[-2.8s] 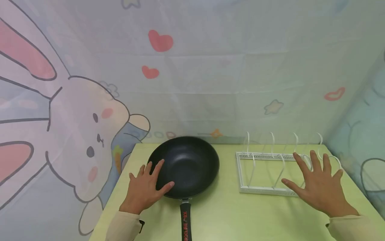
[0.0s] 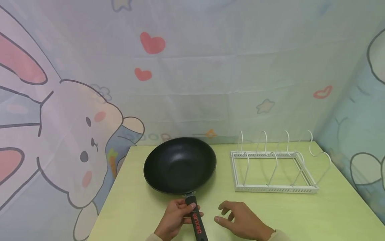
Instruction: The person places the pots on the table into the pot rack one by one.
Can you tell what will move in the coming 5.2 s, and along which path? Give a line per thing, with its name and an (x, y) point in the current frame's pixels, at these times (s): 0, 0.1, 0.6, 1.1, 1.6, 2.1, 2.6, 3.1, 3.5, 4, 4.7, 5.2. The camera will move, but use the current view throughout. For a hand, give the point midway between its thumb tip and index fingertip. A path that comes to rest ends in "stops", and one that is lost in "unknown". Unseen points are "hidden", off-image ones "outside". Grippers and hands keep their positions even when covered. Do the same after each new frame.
black wok with handle: (180, 167) (180, 167) (181, 167) (181, 167) (182, 167) (181, 162) (182, 159) (183, 154) (187, 147) (193, 136) (202, 122) (204, 116)
left hand: (194, 196) (195, 197) (199, 198) (200, 196) (200, 195) (200, 194) (199, 192) (202, 191) (208, 193) (217, 195) (219, 185) (224, 180)
right hand: (214, 208) (208, 210) (200, 225) (198, 225) (198, 221) (199, 222) (199, 223) (202, 219) (209, 224) (211, 223) (211, 213) (218, 208)

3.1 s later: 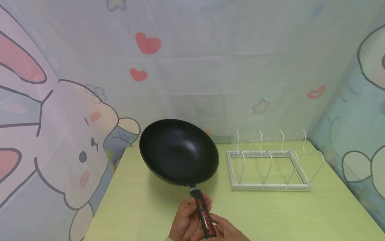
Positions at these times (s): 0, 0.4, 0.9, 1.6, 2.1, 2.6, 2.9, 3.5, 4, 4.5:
black wok with handle: (179, 153) (183, 147) (189, 135) (198, 122) (201, 116) (221, 108) (235, 107) (255, 113) (258, 117) (261, 127)
left hand: (199, 190) (204, 192) (214, 194) (216, 184) (220, 179) (233, 172) (242, 171) (261, 172) (270, 174) (275, 179)
right hand: (199, 218) (206, 223) (208, 221) (208, 212) (215, 207) (224, 202) (231, 200) (254, 204) (267, 207) (274, 211)

